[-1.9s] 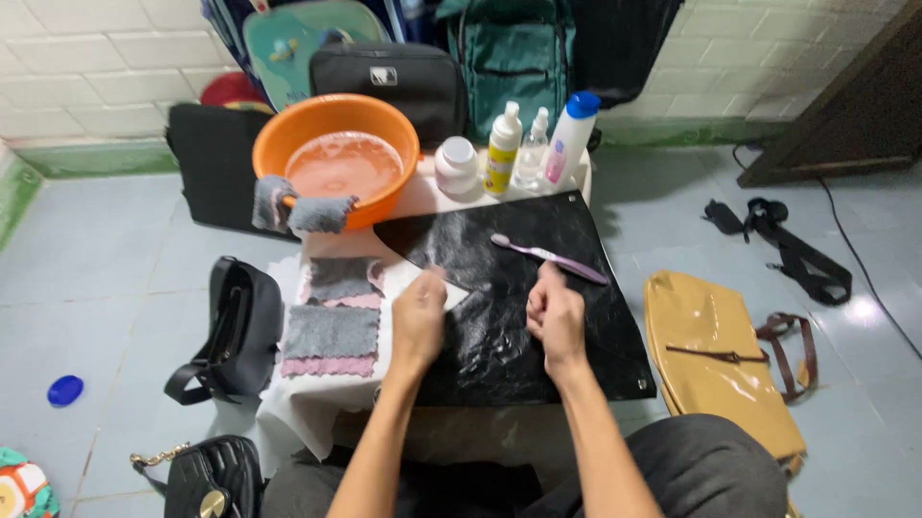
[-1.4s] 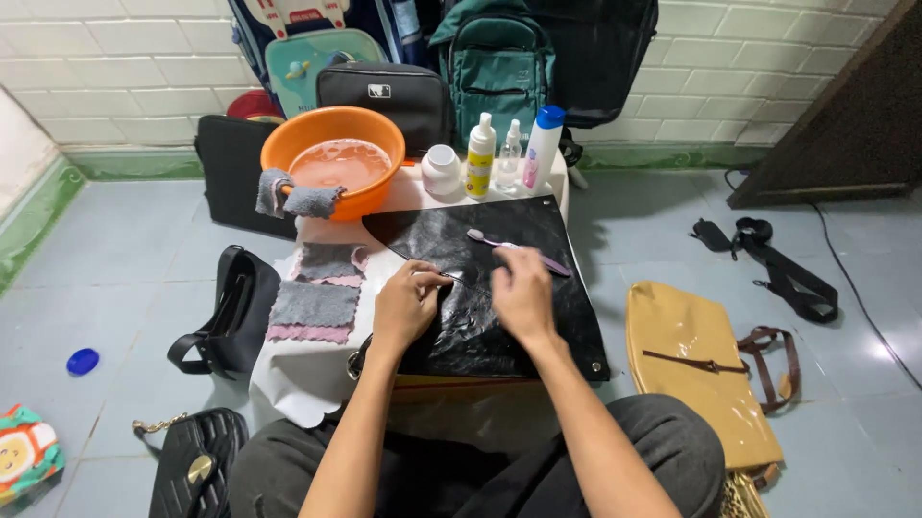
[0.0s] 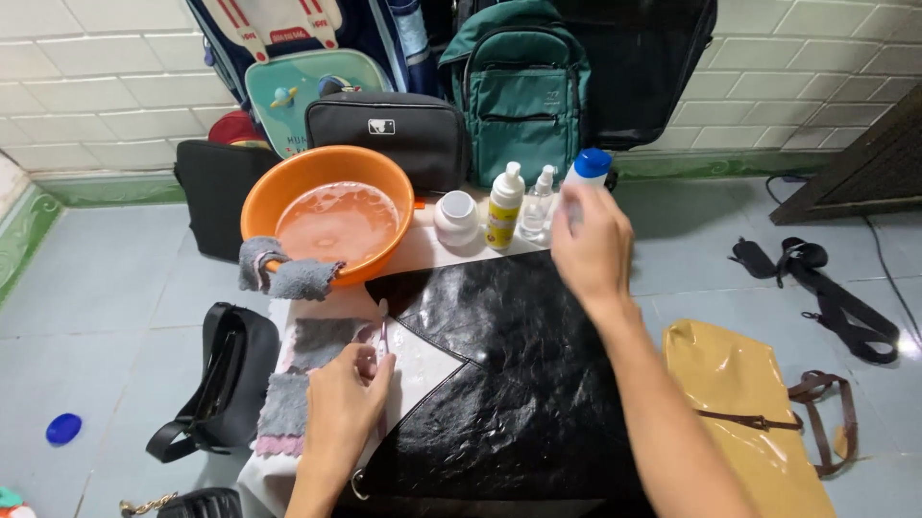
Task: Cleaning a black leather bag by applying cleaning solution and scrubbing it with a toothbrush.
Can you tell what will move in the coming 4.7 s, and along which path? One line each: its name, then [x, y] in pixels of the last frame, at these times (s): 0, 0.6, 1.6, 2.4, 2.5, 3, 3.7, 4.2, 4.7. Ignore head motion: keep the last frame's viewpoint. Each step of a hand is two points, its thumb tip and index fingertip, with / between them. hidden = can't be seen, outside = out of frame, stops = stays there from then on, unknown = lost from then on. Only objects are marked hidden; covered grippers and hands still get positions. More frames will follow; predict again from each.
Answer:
small clear spray bottle: [536, 206] [546, 221] [626, 354] [526, 311] [533, 307] [591, 295] [505, 305] hidden hidden
left hand: [389, 363]/[373, 361] [413, 398]/[397, 360] [489, 370]/[484, 343] [479, 379]/[480, 358] [478, 378]/[480, 359] [479, 379]/[481, 358] [477, 379]/[478, 362] [435, 354]/[450, 345] [419, 345]/[446, 341]
right hand: [564, 208]/[566, 193] [546, 221]/[569, 182] [613, 369]/[642, 313] [534, 335]/[507, 289] [540, 331]/[512, 275] [598, 314]/[578, 270] [506, 311]/[475, 279] [544, 418]/[500, 378] [547, 441]/[494, 403]

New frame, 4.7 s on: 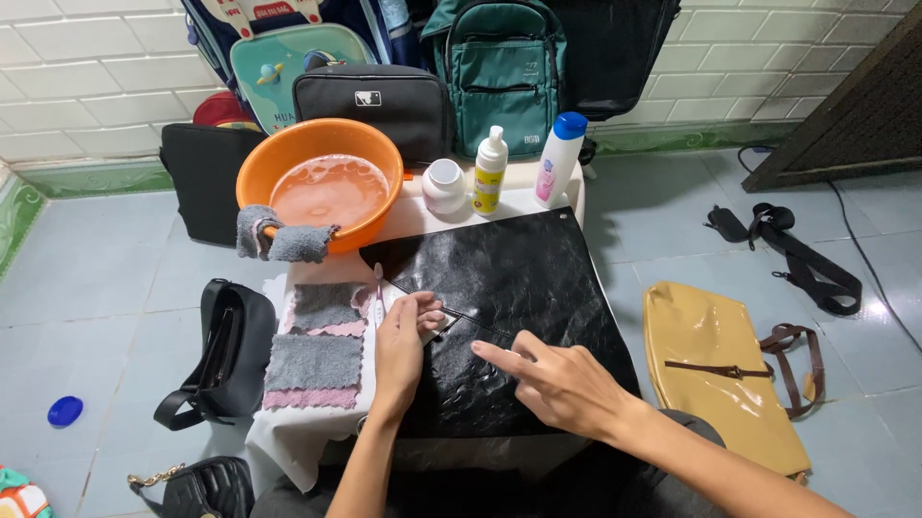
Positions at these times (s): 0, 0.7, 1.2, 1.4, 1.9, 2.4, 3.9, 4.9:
small clear spray bottle: hidden hidden hidden hidden hidden [597, 273] [516, 169] [515, 169]
left hand: [409, 299]/[434, 297] [424, 279]/[441, 282] [446, 300]/[443, 291] [452, 305]/[444, 291] [454, 311]/[443, 292] [453, 316]/[440, 293] [442, 317]/[439, 295] [338, 363]/[326, 347]
right hand: [528, 377]/[478, 341] [579, 359]/[535, 324] [609, 353]/[575, 320] [628, 339]/[592, 299] [632, 313]/[599, 281] [600, 275]/[576, 240] [516, 144]/[519, 130] [546, 325]/[542, 303]

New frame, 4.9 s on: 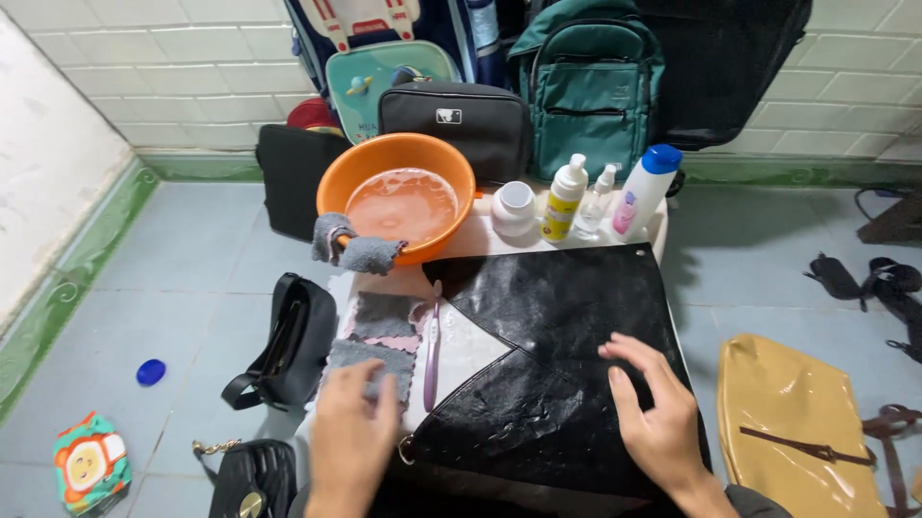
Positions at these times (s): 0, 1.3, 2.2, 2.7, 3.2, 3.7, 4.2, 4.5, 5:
grey and pink cleaning cloth: [369, 367] [561, 348] [500, 290] [503, 293] [479, 273] [513, 282] [586, 281] [608, 273] [613, 269]
left hand: [391, 387]/[381, 368] [445, 356]/[418, 332] [449, 307]/[447, 276] [436, 299]/[439, 292] [439, 310]/[436, 302] [444, 305]/[441, 298] [453, 306]/[439, 302] [477, 307]/[445, 298] [476, 309]/[444, 297]
right hand: [613, 377]/[611, 353] [587, 344]/[560, 310] [501, 321]/[483, 302] [501, 333]/[481, 306] [461, 298]/[459, 282] [500, 307]/[492, 274] [587, 309]/[563, 277] [580, 291]/[583, 261] [601, 297]/[599, 260]

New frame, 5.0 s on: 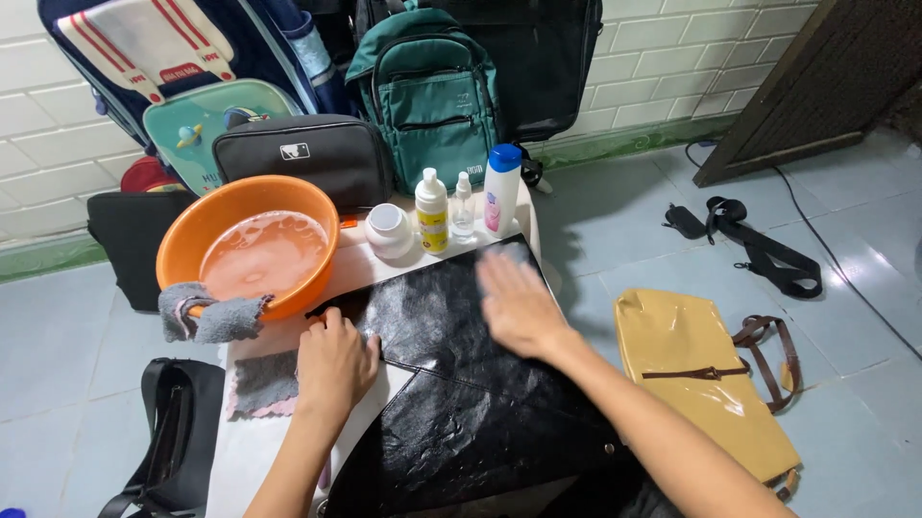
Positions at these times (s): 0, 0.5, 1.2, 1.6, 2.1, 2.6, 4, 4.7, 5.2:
grey and pink cleaning cloth: [503, 268] [533, 324] [518, 316] [501, 267] [517, 322] [439, 301] [566, 384] [512, 263] [575, 407]
left hand: [375, 341]/[340, 338] [371, 335]/[338, 341] [372, 336]/[339, 340] [376, 342]/[342, 336] [376, 340]/[341, 337] [377, 341]/[343, 338] [395, 343]/[332, 348] stops
right hand: [490, 301]/[482, 264] [519, 367]/[512, 319] [509, 362]/[495, 317] [460, 305]/[471, 268] [496, 383]/[494, 322] [386, 356]/[410, 302] [552, 447]/[547, 372] [480, 296]/[502, 251] [555, 504]/[558, 396]

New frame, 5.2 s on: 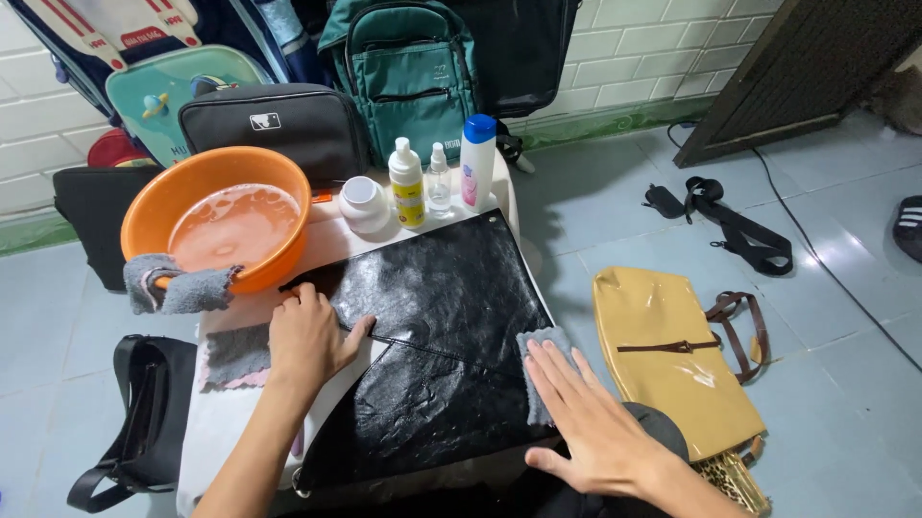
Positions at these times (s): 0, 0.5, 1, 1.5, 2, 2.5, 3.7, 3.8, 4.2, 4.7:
grey and pink cleaning cloth: [543, 367] [461, 314] [337, 277] [488, 235] [502, 322] [345, 272] [487, 232] [486, 229] [478, 229] [348, 278]
black leather bag with white triangle panel: [426, 347] [431, 344] [435, 343] [435, 344] [433, 347] [444, 335] [435, 347] [433, 347] [426, 348] [447, 343]
left hand: [369, 315]/[309, 308] [328, 314]/[311, 316] [305, 331]/[304, 306] [304, 331]/[310, 303] [313, 320]/[308, 314] [304, 332]/[305, 316] [392, 315]/[317, 317] [395, 318]/[318, 308] [372, 319]/[304, 317] [299, 323]/[310, 303]
right hand: [522, 457]/[527, 357] [432, 389]/[437, 309] [321, 330]/[312, 281] [467, 261]/[462, 232] [496, 372]/[478, 322] [317, 329]/[317, 279] [477, 254]/[471, 219] [477, 247]/[466, 219] [442, 256]/[458, 218] [321, 328]/[320, 287]

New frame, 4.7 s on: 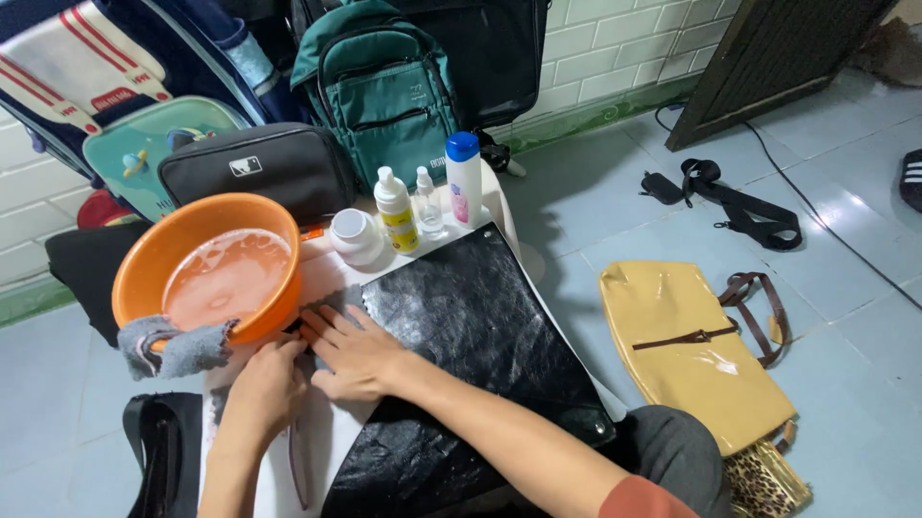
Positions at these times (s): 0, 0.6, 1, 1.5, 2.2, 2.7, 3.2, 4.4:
grey and pink cleaning cloth: [339, 318] [532, 352] [487, 277] [436, 350] [511, 308] [370, 304] [426, 313] [447, 361]
black leather bag with white triangle panel: [449, 371] [426, 375] [428, 376] [430, 374] [431, 376] [434, 371] [437, 371] [433, 364]
left hand: [293, 371]/[304, 347] [382, 345]/[306, 364] [387, 349]/[313, 362] [373, 356]/[308, 365] [370, 353]/[305, 359] [339, 365]/[299, 348] [315, 355]/[307, 347] [352, 349]/[304, 346]
right hand: [316, 375]/[312, 330] [532, 410]/[511, 346] [474, 317]/[468, 271] [436, 386]/[411, 348] [509, 353]/[491, 297] [337, 342]/[349, 300] [416, 354]/[399, 311] [418, 449]/[414, 357]

